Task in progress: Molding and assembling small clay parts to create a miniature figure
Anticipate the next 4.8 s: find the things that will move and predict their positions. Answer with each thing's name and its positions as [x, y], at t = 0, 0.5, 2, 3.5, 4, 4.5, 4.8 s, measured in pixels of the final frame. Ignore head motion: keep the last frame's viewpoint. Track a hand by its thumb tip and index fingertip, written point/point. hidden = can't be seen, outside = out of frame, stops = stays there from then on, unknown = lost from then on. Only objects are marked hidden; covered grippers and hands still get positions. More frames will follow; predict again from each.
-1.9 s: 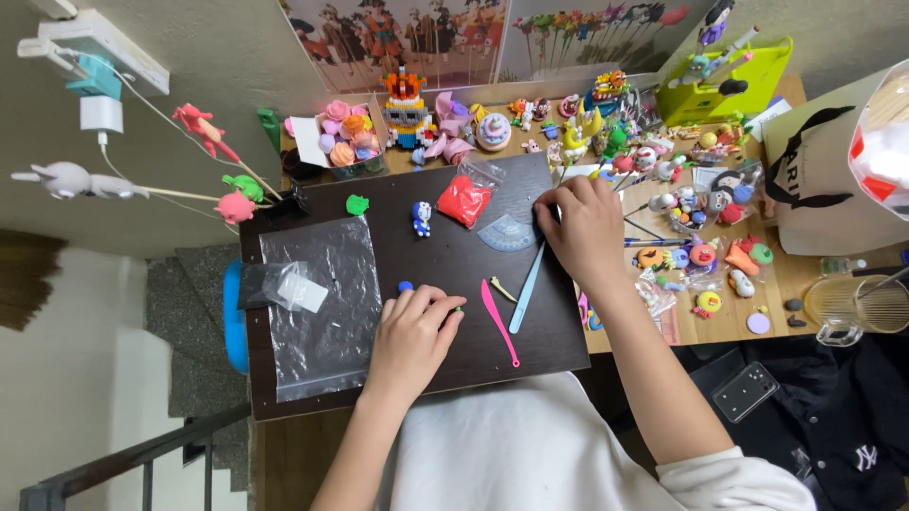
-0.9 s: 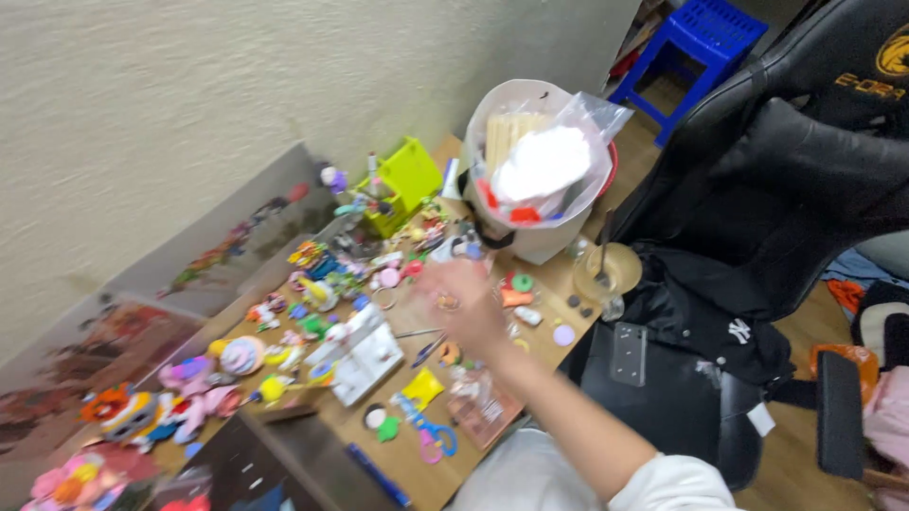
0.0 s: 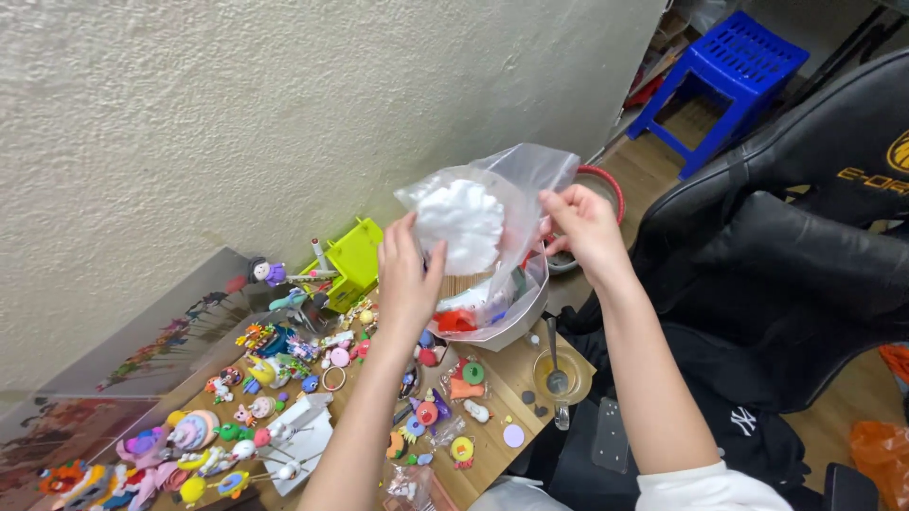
clear bag of white clay: [469, 227] [464, 222] [477, 227] [484, 239] [480, 245] [472, 236] [455, 225]
left hand: [448, 246]/[422, 215] [500, 251]/[504, 249] [502, 244]/[506, 241] [513, 250]/[512, 243] [511, 309]/[518, 268] [441, 263]/[445, 235] [490, 282]/[469, 244]
right hand: [543, 194]/[546, 208] [498, 256]/[507, 261] [521, 240]/[524, 248] [571, 242]/[552, 251] [621, 257]/[612, 254] [482, 218]/[478, 216] [474, 207]/[468, 202]

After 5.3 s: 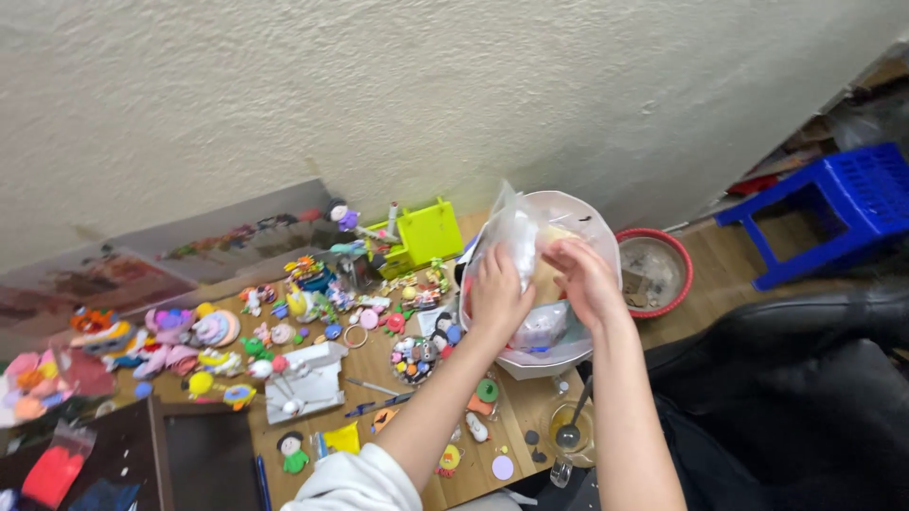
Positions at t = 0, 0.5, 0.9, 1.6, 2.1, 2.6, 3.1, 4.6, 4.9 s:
clear bag of white clay: [516, 244] [574, 276] [545, 258] [520, 283] stops
left hand: [534, 289]/[504, 244] [550, 279]/[511, 249] [533, 289]/[535, 258] [440, 331]/[433, 291] outside outside outside outside outside
right hand: [565, 243]/[554, 243] [625, 250]/[617, 251] [565, 243]/[558, 238] [462, 284]/[466, 264] outside/[15, 468] outside outside outside outside

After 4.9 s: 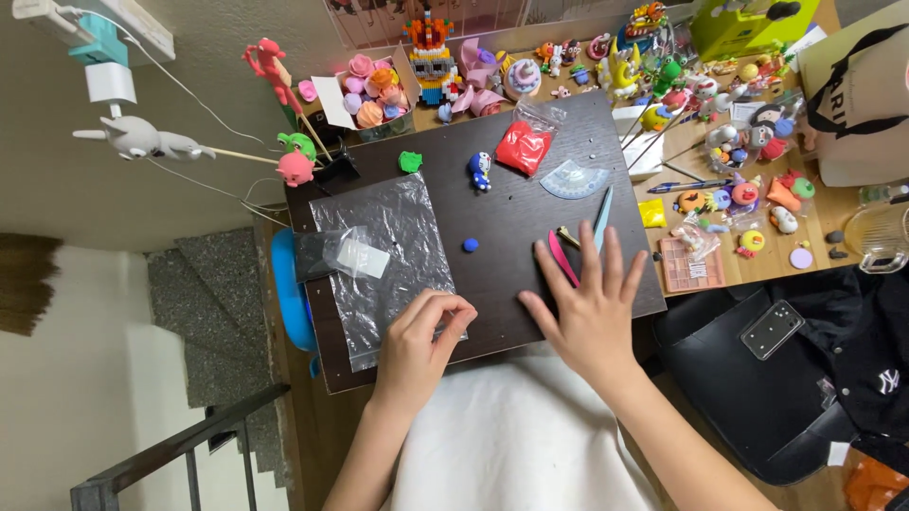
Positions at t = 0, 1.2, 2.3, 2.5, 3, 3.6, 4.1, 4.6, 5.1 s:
small bag of red clay: [525, 145] [525, 145] [542, 228] [533, 239] [478, 278] [471, 313] [468, 267] [457, 337] [470, 343]
left hand: [471, 308]/[469, 312] [501, 289]/[498, 284] [493, 297]/[490, 294] [504, 306]/[478, 280] [505, 316]/[483, 251] [465, 298]/[460, 322] [461, 261]/[461, 289] [456, 316]/[443, 339] [471, 333]/[455, 360]
right hand: [517, 299]/[529, 251] [557, 122]/[559, 99] [564, 241]/[550, 210] [552, 258]/[536, 227] [522, 271]/[510, 260] [473, 308]/[469, 288] [482, 259]/[505, 257] [461, 329]/[465, 315] [478, 333]/[485, 324]

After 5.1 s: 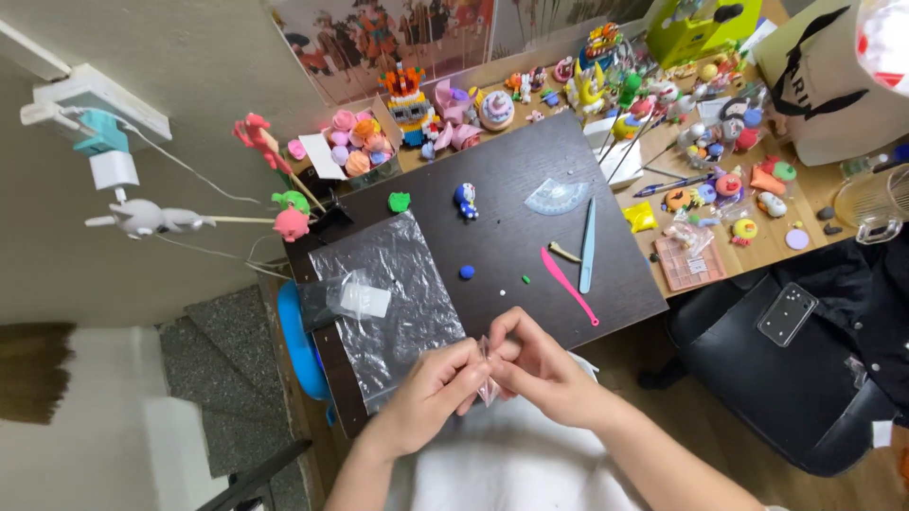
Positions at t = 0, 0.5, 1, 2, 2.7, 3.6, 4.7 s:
small bag of red clay: [487, 373] [516, 331] [502, 333] [495, 314] [488, 308] [470, 258] [527, 160]
left hand: [486, 363]/[475, 392] [510, 325]/[499, 350] [500, 331]/[495, 365] [546, 370]/[489, 274] [510, 325]/[496, 283] [503, 271]/[483, 225] [567, 207]/[578, 174]
right hand: [493, 362]/[499, 353] [525, 325]/[558, 324] [505, 341]/[519, 330] [513, 305]/[522, 330] [526, 305]/[518, 297] [575, 203]/[568, 198] [591, 200]/[577, 203]

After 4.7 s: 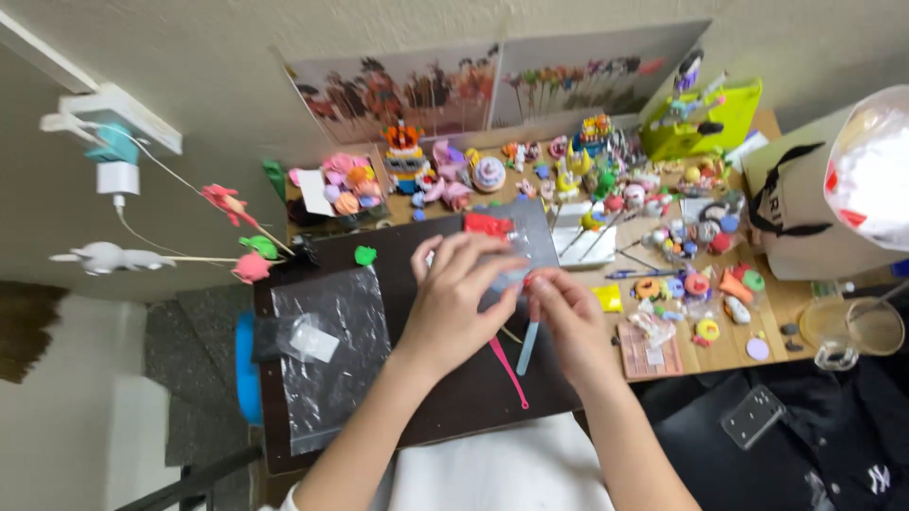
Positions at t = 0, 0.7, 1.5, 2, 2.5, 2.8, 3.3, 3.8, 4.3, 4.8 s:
tiny white clay piece: [435, 366] [435, 366] hidden hidden [421, 363] [418, 356] [416, 349] [411, 337] [419, 346] [415, 349]
tiny red clay piece: [528, 282] [457, 323] hidden hidden [447, 351] [442, 346] [441, 340] [441, 324] [439, 334] [434, 338]
left hand: [509, 288]/[521, 261] [450, 327]/[443, 327] [448, 356]/[447, 353] [440, 361]/[439, 362] [420, 367]/[420, 362] [416, 361]/[415, 357] [417, 349]/[413, 346] [410, 338]/[407, 335] [417, 347]/[414, 343] [416, 349]/[413, 346]
right hand: [541, 280]/[530, 280] [471, 326]/[463, 321] [525, 337]/[513, 371] [487, 337]/[472, 350] [458, 352]/[445, 352] [448, 349]/[441, 350] [448, 337]/[436, 340] [443, 332]/[440, 329] [443, 337]/[440, 336] [440, 344]/[435, 340]

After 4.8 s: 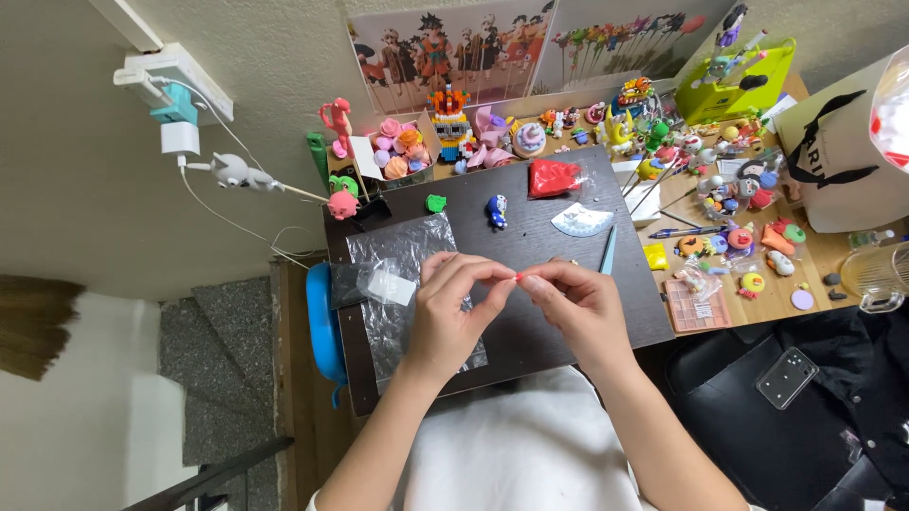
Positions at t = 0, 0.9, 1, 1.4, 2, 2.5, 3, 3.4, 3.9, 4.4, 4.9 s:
tiny white clay piece: [513, 278] hidden hidden hidden hidden hidden hidden [541, 223] [533, 221] [549, 214] [533, 217]
left hand: [515, 277]/[513, 273] [470, 269]/[478, 271] [464, 270]/[474, 272] [468, 257]/[481, 282] [507, 258]/[505, 255] [515, 252]/[519, 251] [536, 230]/[537, 226] [538, 222]/[544, 222] [534, 221]/[540, 223] [541, 214]/[554, 221] [529, 217]/[532, 208]
right hand: [527, 280]/[521, 278] [655, 237]/[640, 227] [635, 239]/[629, 228] [622, 226]/[620, 223] [605, 221]/[606, 222] [583, 228]/[588, 221] [582, 231]/[584, 225] [581, 218]/[576, 215] [549, 238]/[541, 225] [554, 216]/[555, 205] [540, 215]/[535, 219]

